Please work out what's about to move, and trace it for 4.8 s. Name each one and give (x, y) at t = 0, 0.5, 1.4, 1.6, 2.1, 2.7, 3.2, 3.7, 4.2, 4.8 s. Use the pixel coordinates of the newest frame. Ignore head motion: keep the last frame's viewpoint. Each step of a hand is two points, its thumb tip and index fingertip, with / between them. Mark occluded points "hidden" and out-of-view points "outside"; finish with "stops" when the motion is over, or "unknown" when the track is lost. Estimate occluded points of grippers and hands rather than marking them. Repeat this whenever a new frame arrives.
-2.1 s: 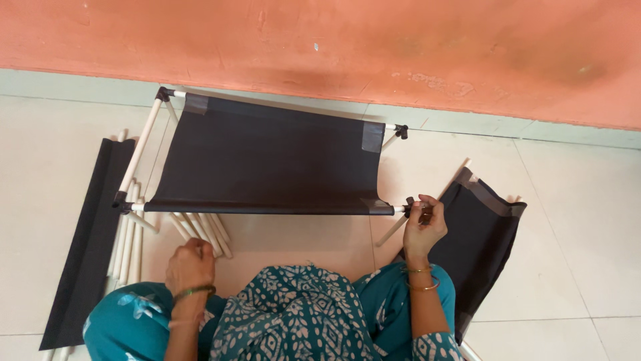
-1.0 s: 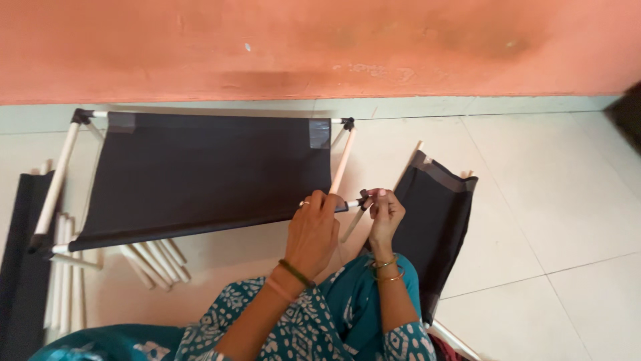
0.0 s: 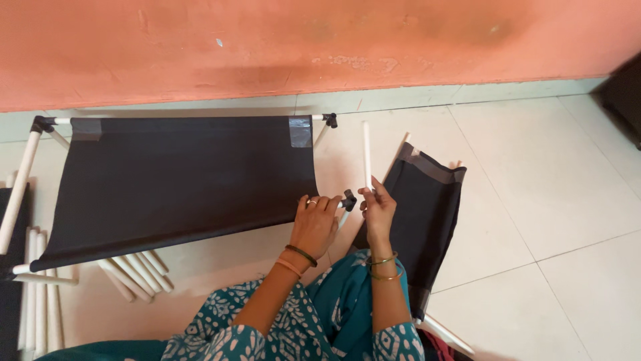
plain white rod: (368, 163) (347, 167) (348, 173) (347, 167) (339, 160) (338, 159) (336, 157) (344, 162) stops
left hand: (336, 217)/(339, 196) (329, 221)/(337, 200) (330, 224)/(336, 204) (329, 222)/(336, 206) (330, 234)/(340, 209) (346, 225)/(338, 215) (356, 210)/(342, 204) (357, 216)/(342, 213) (356, 224)/(347, 217) (355, 234)/(345, 224)
right hand: (366, 190)/(370, 177) (355, 189)/(357, 177) (352, 183)/(348, 173) (351, 172)/(346, 163) (342, 164)/(339, 153) (342, 167)/(339, 157) (341, 169)/(328, 174) (358, 181)/(346, 186) (350, 181)/(343, 185) (343, 154)/(342, 164)

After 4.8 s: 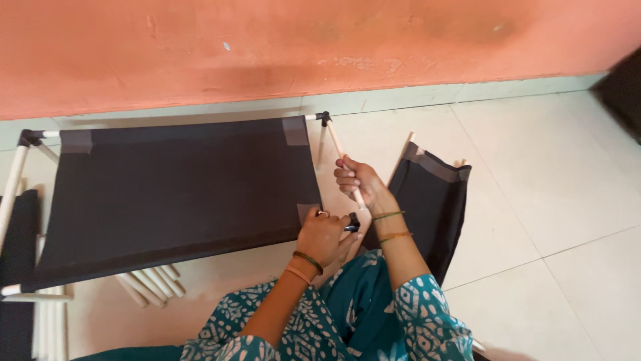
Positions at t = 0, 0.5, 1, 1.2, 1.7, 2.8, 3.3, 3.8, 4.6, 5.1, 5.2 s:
black fabric rack shelf with white frame: (182, 196) (179, 185) (183, 183) (183, 184) (181, 184) (181, 183) (180, 183) (181, 181) stops
left hand: (359, 236)/(348, 225) (359, 239)/(346, 230) (360, 238)/(343, 232) (359, 238)/(343, 234) (357, 239)/(342, 232) (356, 238)/(340, 234) stops
right hand: (345, 155)/(344, 165) (341, 161)/(337, 169) (340, 163)/(334, 170) (338, 163)/(334, 171) (341, 162)/(337, 172) (339, 164)/(337, 174) (339, 163)/(336, 174) (339, 163)/(336, 173) (336, 165)/(336, 171) (337, 161)/(335, 171) (335, 169)/(332, 173)

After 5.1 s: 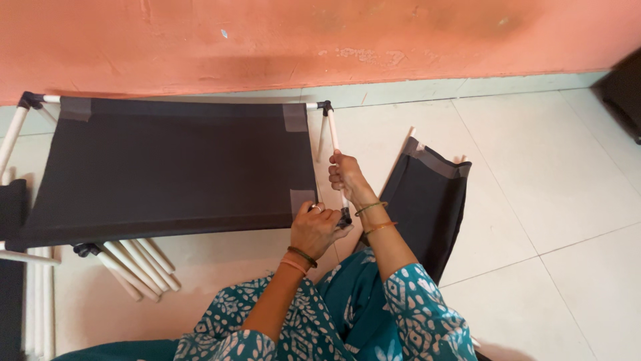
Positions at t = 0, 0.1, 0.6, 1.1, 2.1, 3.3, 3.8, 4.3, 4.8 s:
black fabric rack shelf with white frame: (178, 167) (179, 166) (180, 162) (178, 163) (180, 160) (184, 158) (183, 159) (179, 155) (191, 154)
plain white rod: (338, 158) (338, 159) (341, 156) (340, 156) (338, 157) (344, 163) (341, 158) (335, 146) (339, 139)
left hand: (350, 227)/(334, 221) (350, 228)/(335, 221) (349, 226)/(334, 219) (348, 225)/(335, 217) (349, 226)/(335, 220) (350, 222)/(337, 219) (350, 225)/(337, 215) (342, 213)/(334, 195) (241, 238)/(242, 219)
right hand: (335, 153)/(334, 163) (333, 161)/(331, 165) (337, 154)/(337, 163) (340, 147)/(338, 159) (337, 153)/(334, 163) (325, 123)/(327, 113) (326, 144)/(324, 144) (347, 190)/(334, 191) (349, 188)/(340, 182)

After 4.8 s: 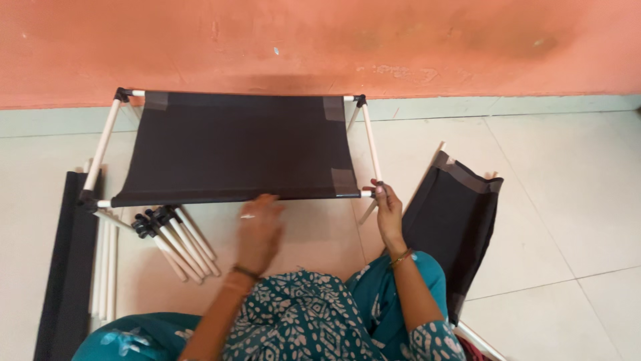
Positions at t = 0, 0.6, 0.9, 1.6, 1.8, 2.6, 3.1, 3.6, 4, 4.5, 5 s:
black fabric rack shelf with white frame: (240, 147) (241, 141) (248, 141) (255, 145) (255, 145) (254, 145) (253, 145) (242, 143) stops
plain white rod: (372, 143) (374, 134) (378, 133) (382, 130) (382, 130) (382, 132) (381, 132) (374, 132) stops
bunch of white rods with black connectors: (177, 241) (177, 241) (177, 241) (177, 241) (177, 241) (177, 241) (177, 241) (177, 241) (179, 237) (188, 233) (236, 228)
white rod with black connector: hidden hidden hidden hidden hidden hidden hidden hidden hidden (169, 234) (186, 231)
left hand: (280, 223)/(281, 206) (126, 217)/(67, 207) (132, 222)/(94, 198) (128, 223)/(112, 205) (128, 224)/(112, 205) (127, 224)/(113, 206) (128, 225)/(111, 206) (125, 224)/(101, 206) (203, 234)/(192, 218) (221, 253)/(204, 222) (250, 265)/(249, 231)
right hand: (380, 186)/(371, 181) (385, 183)/(387, 176) (391, 184)/(398, 176) (392, 187)/(406, 174) (389, 188)/(406, 174) (387, 190)/(407, 177) (386, 190)/(404, 178) (395, 193)/(410, 180) (336, 211)/(333, 204) (320, 220)/(318, 212) (321, 225)/(317, 218)

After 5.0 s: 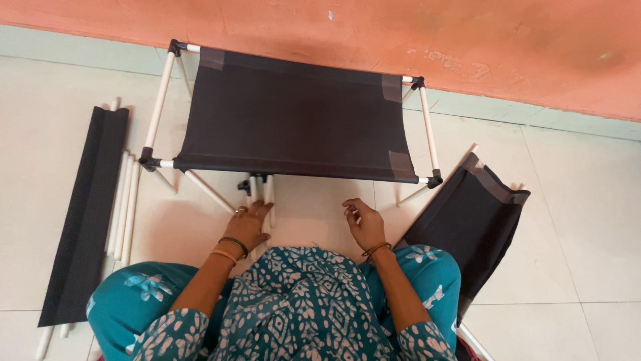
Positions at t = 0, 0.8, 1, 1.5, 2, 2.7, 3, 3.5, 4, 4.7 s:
bunch of white rods with black connectors: (260, 199) (276, 211) stops
white rod with black connector: (209, 192) (203, 195) (224, 200) (231, 208) (256, 215) (261, 185) (157, 155) (88, 118) (91, 119) (101, 119)
left hand: (268, 237)/(271, 203) (246, 225)/(248, 219) (263, 227)/(261, 226) (239, 223)/(236, 216) (259, 224)/(251, 209) (266, 203)/(267, 187) (184, 166)/(175, 148) (115, 129)/(101, 109) (113, 129)/(99, 106) (116, 132)/(108, 109)
right hand: (348, 212)/(345, 204) (349, 212)/(344, 206) (349, 213)/(344, 206) (348, 213)/(343, 207) (347, 213)/(343, 206) (332, 220)/(332, 211) (348, 204)/(351, 197) (350, 193)/(357, 174) stops

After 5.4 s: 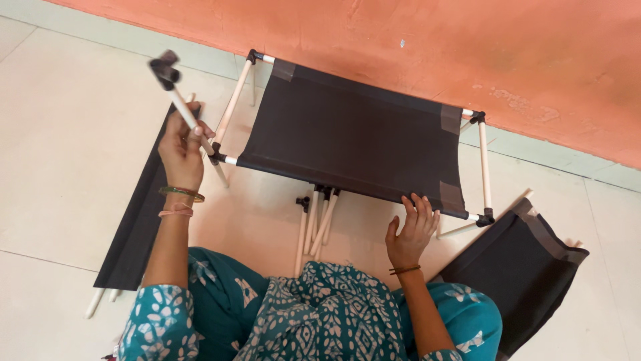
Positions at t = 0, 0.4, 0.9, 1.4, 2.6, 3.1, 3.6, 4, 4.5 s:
white rod with black connector: (186, 113) (184, 112) (197, 113) (193, 118) (202, 116) (196, 121) stops
left hand: (199, 124)/(194, 103) (200, 125)/(195, 105) (205, 129)/(206, 109) (204, 128)/(204, 116) (209, 79)/(192, 62) (195, 84)/(187, 66) (202, 94)/(191, 64) (209, 89)/(187, 62) (203, 84)/(177, 64)

